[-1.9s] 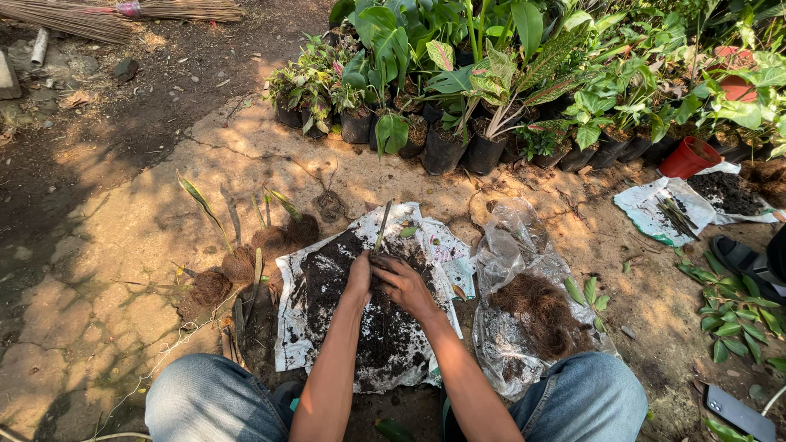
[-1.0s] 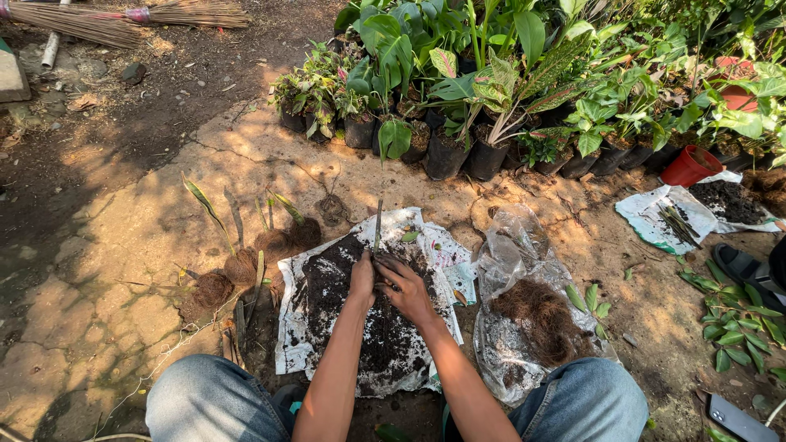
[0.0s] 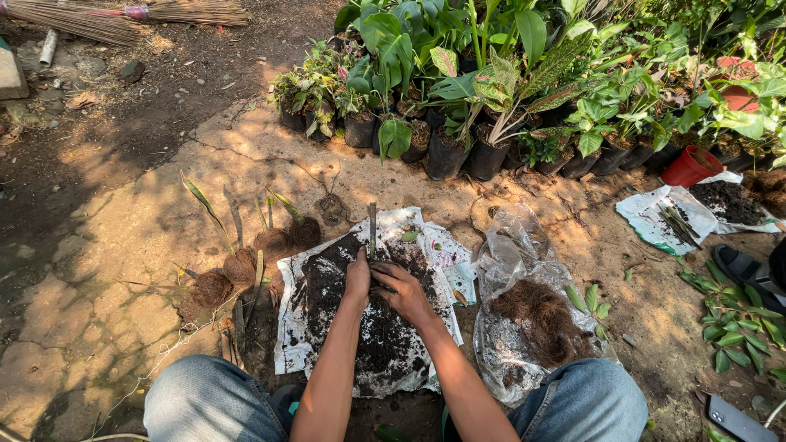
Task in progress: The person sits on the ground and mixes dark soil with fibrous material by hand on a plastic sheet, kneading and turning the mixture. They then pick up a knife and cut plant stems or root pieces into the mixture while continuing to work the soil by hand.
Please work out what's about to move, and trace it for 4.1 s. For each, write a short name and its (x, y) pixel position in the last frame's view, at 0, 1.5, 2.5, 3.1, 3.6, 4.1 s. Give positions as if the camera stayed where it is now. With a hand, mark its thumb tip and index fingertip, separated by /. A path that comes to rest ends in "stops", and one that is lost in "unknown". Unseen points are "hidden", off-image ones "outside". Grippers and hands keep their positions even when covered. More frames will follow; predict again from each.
plant stem cutting: (372, 236) (347, 244) (342, 254) (334, 253) stops
left hand: (360, 250)/(375, 265) (343, 256)/(356, 268) (342, 265)/(351, 277) (331, 262)/(346, 275) stops
right hand: (376, 292)/(373, 271) (395, 312)/(411, 289) (377, 342)/(381, 318) (383, 373)/(380, 346) (398, 350)/(383, 339) (408, 345)/(407, 321)

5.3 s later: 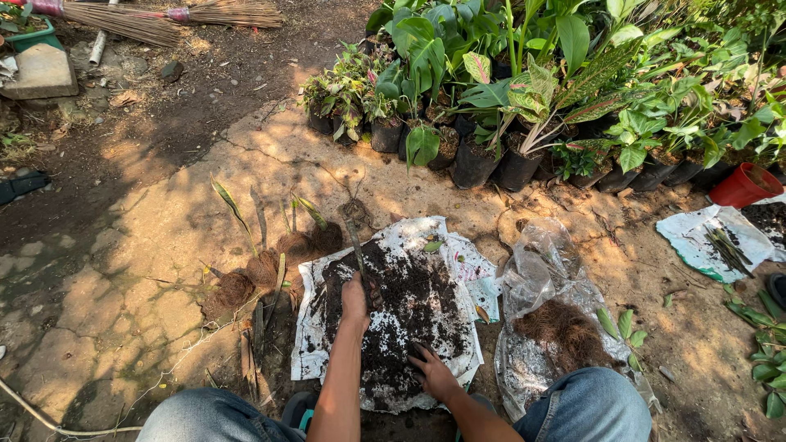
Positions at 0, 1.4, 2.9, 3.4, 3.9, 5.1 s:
plant stem cutting: (359, 255) (358, 257) (368, 258) (376, 255) (369, 257) (369, 259)
left hand: (357, 272)/(368, 283) (353, 270)/(369, 283) (364, 277)/(376, 284) (372, 272)/(384, 281) (365, 274)/(379, 281) (369, 282)/(368, 274)
right hand: (416, 378)/(406, 355) (418, 340)/(423, 313) (420, 336)/(419, 323) (443, 315)/(439, 311) (429, 319)/(420, 314) (420, 373)/(413, 358)

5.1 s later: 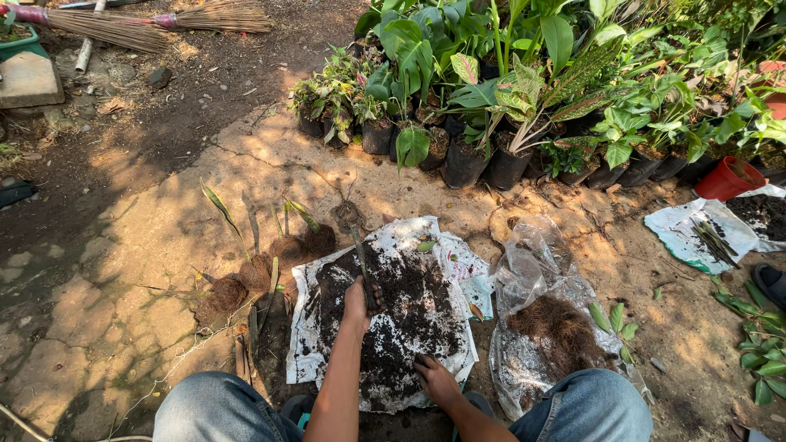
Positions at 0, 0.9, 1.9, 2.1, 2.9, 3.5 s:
left hand: (363, 284)/(362, 276) (368, 275)/(380, 284) (370, 272)/(382, 281) (370, 274)/(380, 282) (373, 278)/(386, 274) (368, 271)/(383, 276)
right hand: (417, 373)/(409, 358) (427, 303)/(421, 299) (443, 271)/(437, 285) (445, 275)/(443, 290) (451, 275)/(442, 285) (435, 266)/(429, 261)

